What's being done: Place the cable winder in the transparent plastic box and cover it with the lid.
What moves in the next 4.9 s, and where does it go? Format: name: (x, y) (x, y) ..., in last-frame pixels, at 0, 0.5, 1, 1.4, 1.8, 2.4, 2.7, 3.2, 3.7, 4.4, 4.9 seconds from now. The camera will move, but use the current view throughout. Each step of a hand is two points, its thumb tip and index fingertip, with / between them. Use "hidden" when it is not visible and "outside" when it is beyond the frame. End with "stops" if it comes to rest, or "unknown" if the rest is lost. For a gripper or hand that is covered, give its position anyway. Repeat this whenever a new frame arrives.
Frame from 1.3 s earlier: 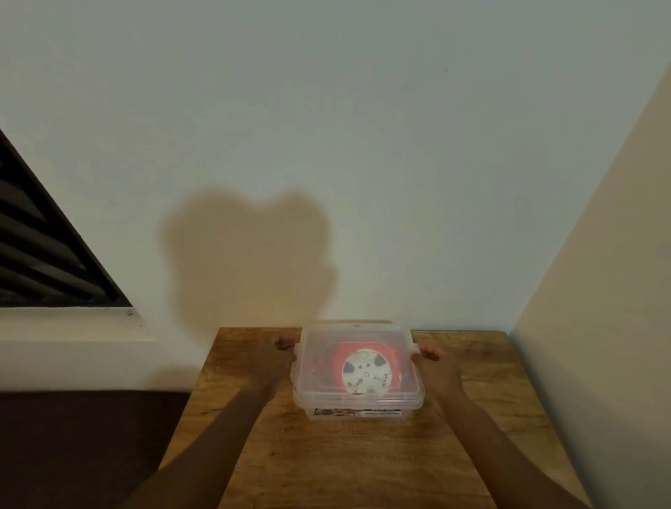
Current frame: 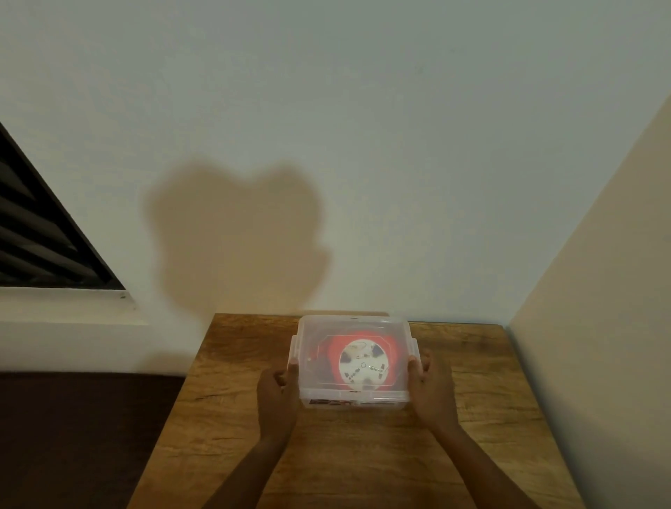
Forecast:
transparent plastic lid: (353, 357) (357, 356) (356, 357) (357, 359) (356, 358) (357, 356) (357, 357) (356, 357) (356, 358) (358, 360) (370, 350)
transparent plastic box with red latches: (353, 369) (353, 369) (353, 369) (353, 369) (353, 369) (353, 369) (357, 370) (356, 372) (355, 373) (358, 374) (369, 367)
left hand: (291, 364)/(291, 369) (299, 375)/(301, 386) (303, 378)/(299, 389) (301, 379)/(298, 388) (300, 378)/(298, 391) (305, 355)/(305, 355) (307, 358)/(303, 361) (307, 359)/(304, 362) (304, 364)/(292, 345) (300, 364)/(306, 356) (312, 332)/(329, 333)
right hand: (410, 360)/(415, 359) (309, 336)/(315, 313) (322, 326)/(330, 302) (359, 338)/(376, 310) (373, 356)/(394, 324) (408, 371)/(413, 363) (411, 365)/(420, 349) (416, 364)/(414, 359) (413, 364)/(417, 346) (414, 366)/(417, 348) (426, 357)/(430, 340)

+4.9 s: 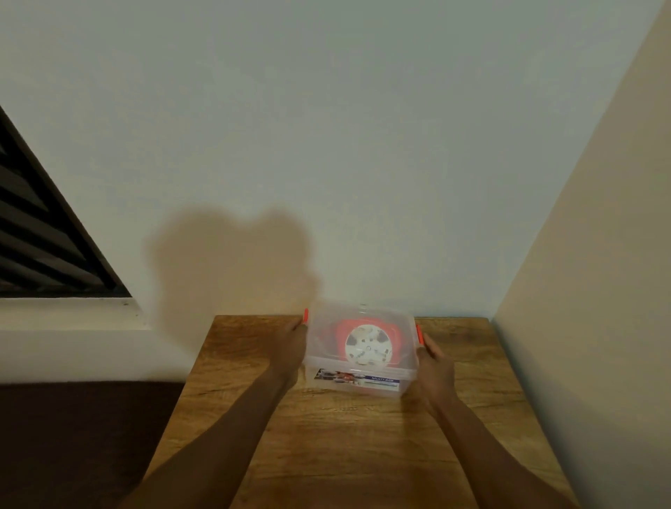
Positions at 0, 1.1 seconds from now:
transparent plastic lid: (363, 339) (463, 315)
transparent plastic box with red latches: (362, 355) (462, 327)
left hand: (308, 324)/(324, 324) (412, 313)/(409, 312)
right hand: (414, 344)/(418, 328) (521, 323)/(517, 307)

